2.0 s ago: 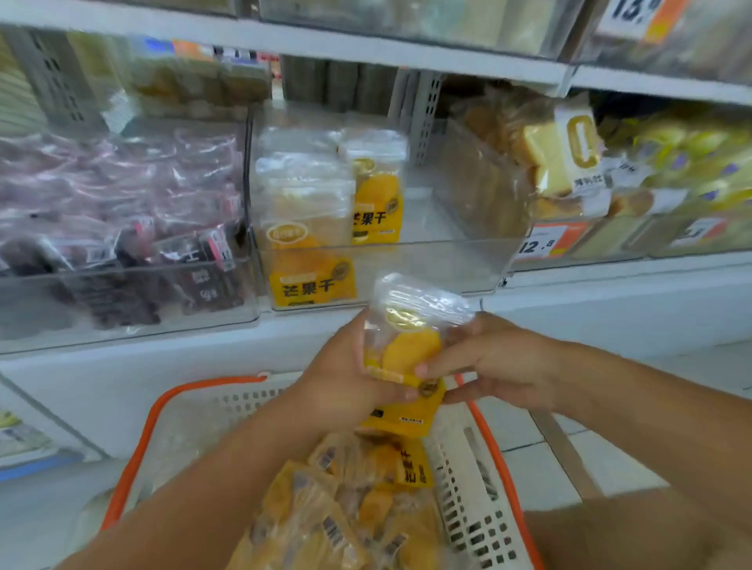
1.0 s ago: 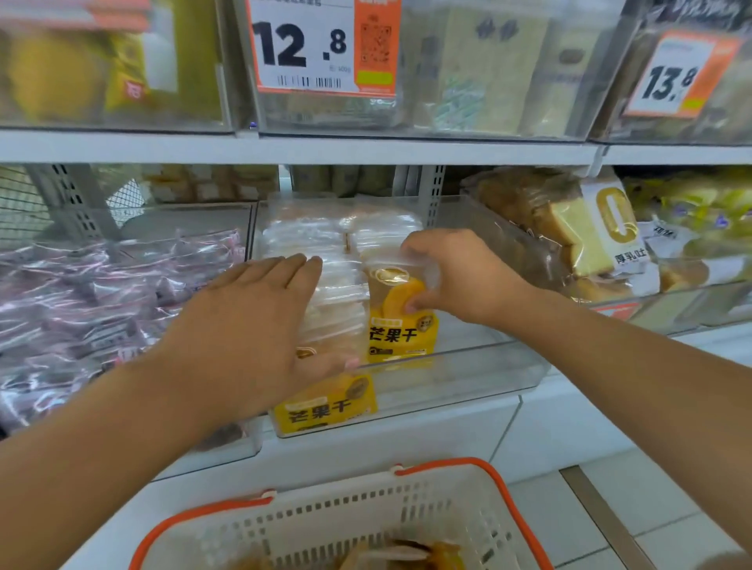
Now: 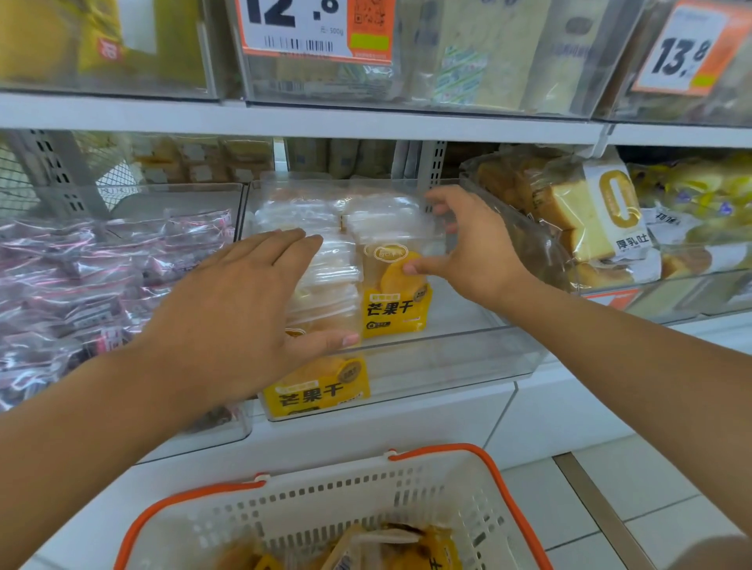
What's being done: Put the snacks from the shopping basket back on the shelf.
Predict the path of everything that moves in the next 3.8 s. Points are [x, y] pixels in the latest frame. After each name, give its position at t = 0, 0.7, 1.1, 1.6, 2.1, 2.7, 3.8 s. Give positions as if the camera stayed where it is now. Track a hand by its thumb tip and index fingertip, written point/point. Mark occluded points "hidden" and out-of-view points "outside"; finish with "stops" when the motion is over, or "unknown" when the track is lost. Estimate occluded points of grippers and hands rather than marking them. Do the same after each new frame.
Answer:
yellow dried mango packets: [395, 286] [397, 287] [397, 313] hidden hidden hidden hidden
left hand: [360, 333]/[322, 223] [361, 332]/[323, 234] outside outside outside outside outside
right hand: [402, 266]/[426, 197] [408, 276]/[438, 206] [377, 501]/[386, 487] outside outside [357, 565]/outside outside

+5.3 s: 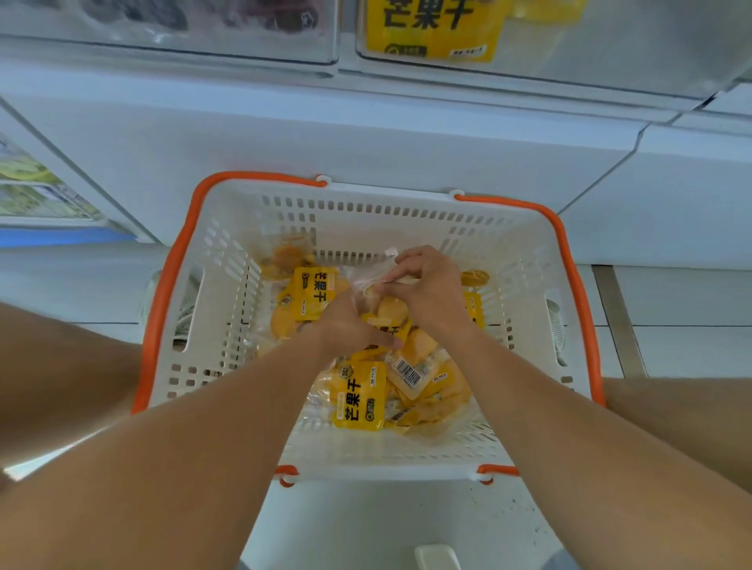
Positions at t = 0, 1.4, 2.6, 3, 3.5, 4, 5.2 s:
yellow dried mango packets: [378, 311] outside outside outside outside stops
yellow dried mango packets: hidden hidden hidden hidden hidden [336, 290] [383, 306]
left hand: [409, 339]/[383, 303] outside outside outside outside [316, 337]/[296, 290] [383, 338]/[358, 262]
right hand: [373, 287]/[383, 279] outside outside outside outside [418, 352]/[425, 290] [429, 284]/[441, 298]

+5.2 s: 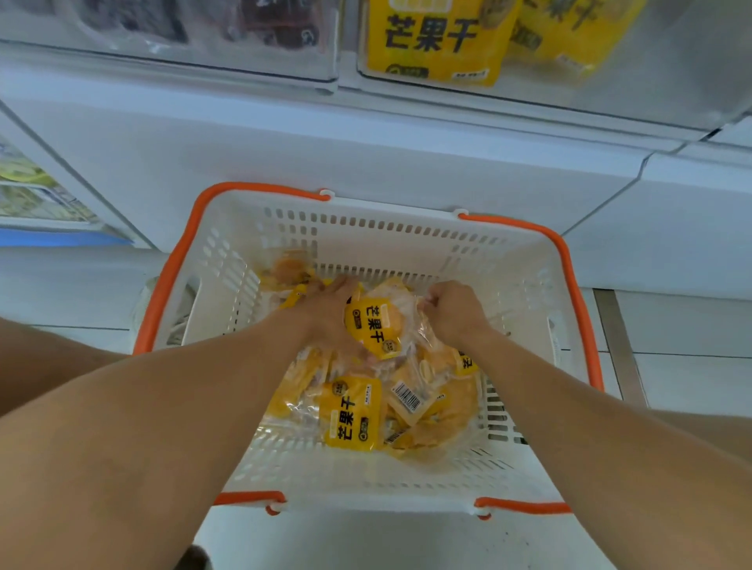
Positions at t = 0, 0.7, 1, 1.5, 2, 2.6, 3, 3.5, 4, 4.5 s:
yellow dried mango packets: [378, 323] [365, 323] [349, 327] [391, 330] [419, 298] outside outside outside [595, 7] [595, 7]
left hand: [377, 357]/[355, 277] [383, 312]/[365, 305] [357, 307]/[339, 314] [365, 284]/[345, 293] [438, 317]/[429, 290] outside outside outside [392, 319]/[384, 285] [352, 346]/[348, 291]
right hand: [426, 303]/[438, 318] [439, 370]/[439, 363] [419, 272]/[428, 287] [416, 295]/[421, 299] [428, 260]/[431, 262] outside outside outside [505, 322]/[491, 296] [466, 275]/[457, 276]

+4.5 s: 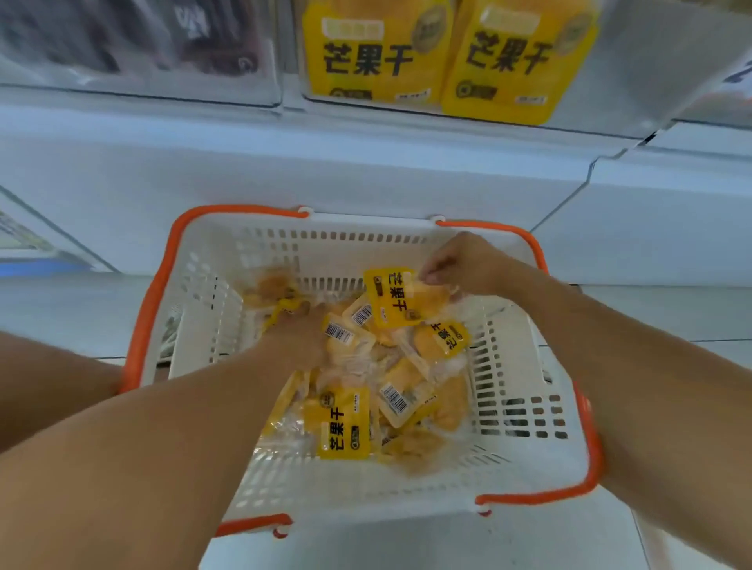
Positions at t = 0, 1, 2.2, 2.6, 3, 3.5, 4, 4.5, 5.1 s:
yellow dried mango packets: [405, 296] [365, 280] outside [535, 7] outside [498, 36] [504, 45] stops
left hand: [327, 359]/[321, 303] [340, 266]/[343, 276] outside outside outside outside outside outside outside
right hand: [434, 282]/[425, 283] [423, 322]/[423, 329] outside outside outside outside outside outside outside

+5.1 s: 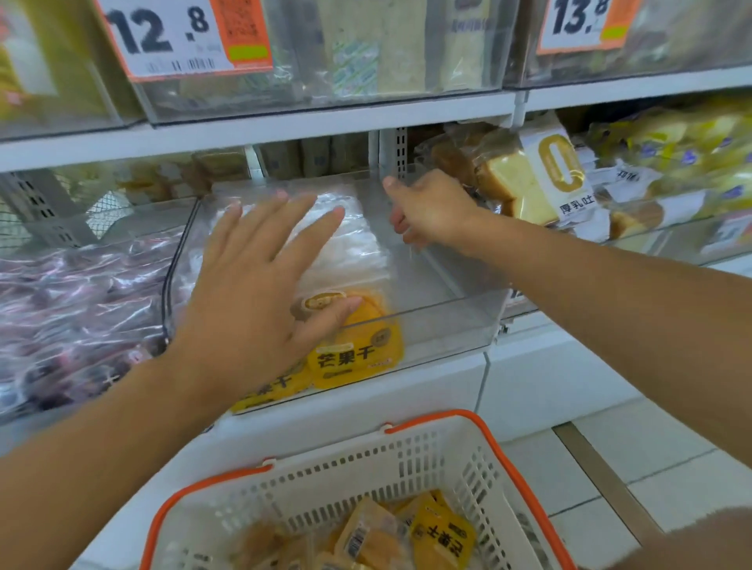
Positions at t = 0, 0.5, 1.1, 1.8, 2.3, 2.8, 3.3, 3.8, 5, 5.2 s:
yellow dried mango packets: hidden hidden [360, 557] [334, 564] [334, 545] outside [384, 569] [399, 558] [390, 222] [390, 222]
left hand: [361, 295]/[342, 219] outside outside/[327, 567] outside [342, 567]/[325, 554] outside/[313, 568] [345, 522]/[374, 550] outside/[399, 505] [367, 313]/[343, 216] [362, 317]/[343, 226]
right hand: [385, 173]/[393, 219] outside/[412, 539] [383, 568]/[390, 556] [400, 525]/[398, 521] [356, 549]/[345, 556] outside [368, 511]/[376, 512] [411, 550]/[419, 500] [400, 217]/[385, 187] [391, 185]/[369, 144]

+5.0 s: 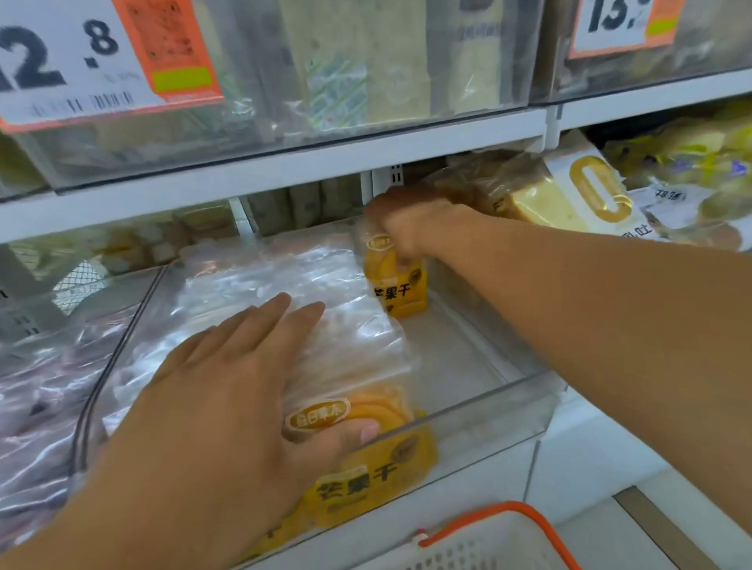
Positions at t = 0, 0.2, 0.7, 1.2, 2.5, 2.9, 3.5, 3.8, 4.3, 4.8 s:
yellow dried mango packets: [395, 270] [394, 271] [395, 268] [423, 289] hidden hidden hidden hidden hidden hidden
left hand: [382, 428]/[337, 283] [375, 430]/[338, 295] [392, 436]/[329, 276] outside outside outside outside outside outside outside
right hand: [406, 265]/[385, 232] [393, 229]/[362, 186] [414, 270]/[385, 213] outside outside outside outside outside outside outside

